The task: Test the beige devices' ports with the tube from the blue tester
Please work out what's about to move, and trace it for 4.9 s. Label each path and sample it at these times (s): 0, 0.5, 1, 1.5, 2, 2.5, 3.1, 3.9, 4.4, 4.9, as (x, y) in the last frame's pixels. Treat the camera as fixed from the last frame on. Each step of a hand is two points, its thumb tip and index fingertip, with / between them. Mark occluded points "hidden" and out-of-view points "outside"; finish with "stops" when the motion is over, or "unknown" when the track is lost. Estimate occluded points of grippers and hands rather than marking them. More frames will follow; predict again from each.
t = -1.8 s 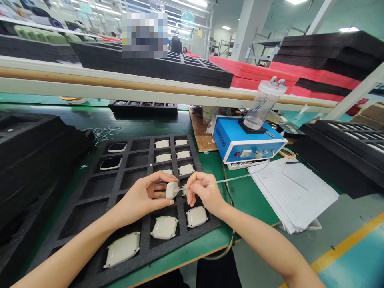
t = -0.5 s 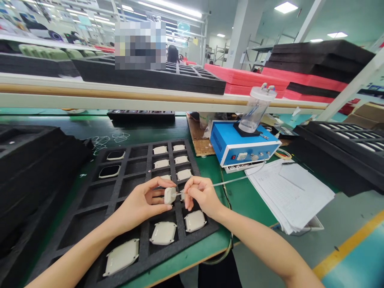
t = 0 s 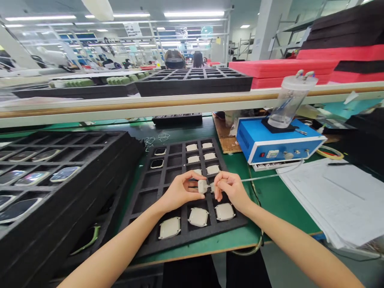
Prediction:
clear tester tube: (267, 177) (264, 178) (255, 182) (239, 183) (241, 183) (240, 183) (260, 179) stops

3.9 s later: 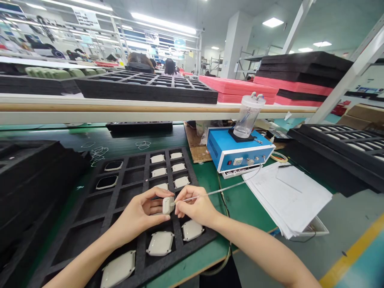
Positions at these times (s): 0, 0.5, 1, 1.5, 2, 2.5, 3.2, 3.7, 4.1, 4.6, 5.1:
beige smartwatch body: (168, 205) (168, 205) (168, 205) (168, 205) (168, 205) (168, 205) (168, 205) (167, 205) (165, 204) (126, 193) (132, 196)
left hand: (172, 217)/(171, 200) (171, 217)/(170, 201) (171, 218)/(170, 201) (172, 217)/(171, 200) (171, 217)/(171, 200) (171, 217)/(170, 201) (171, 217)/(170, 201) (171, 217)/(170, 201) (170, 212)/(170, 195) (130, 193)/(131, 192) (122, 178)/(121, 174)

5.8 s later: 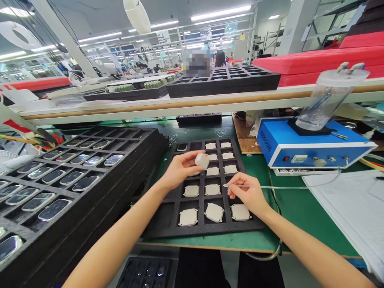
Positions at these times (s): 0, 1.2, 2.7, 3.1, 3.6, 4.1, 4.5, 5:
beige smartwatch body: (202, 161) (218, 182) (223, 181) stops
clear tester tube: (288, 187) (269, 184) (279, 183) stops
left hand: (203, 166)/(202, 153) (221, 198)/(221, 181) (224, 194)/(222, 180) stops

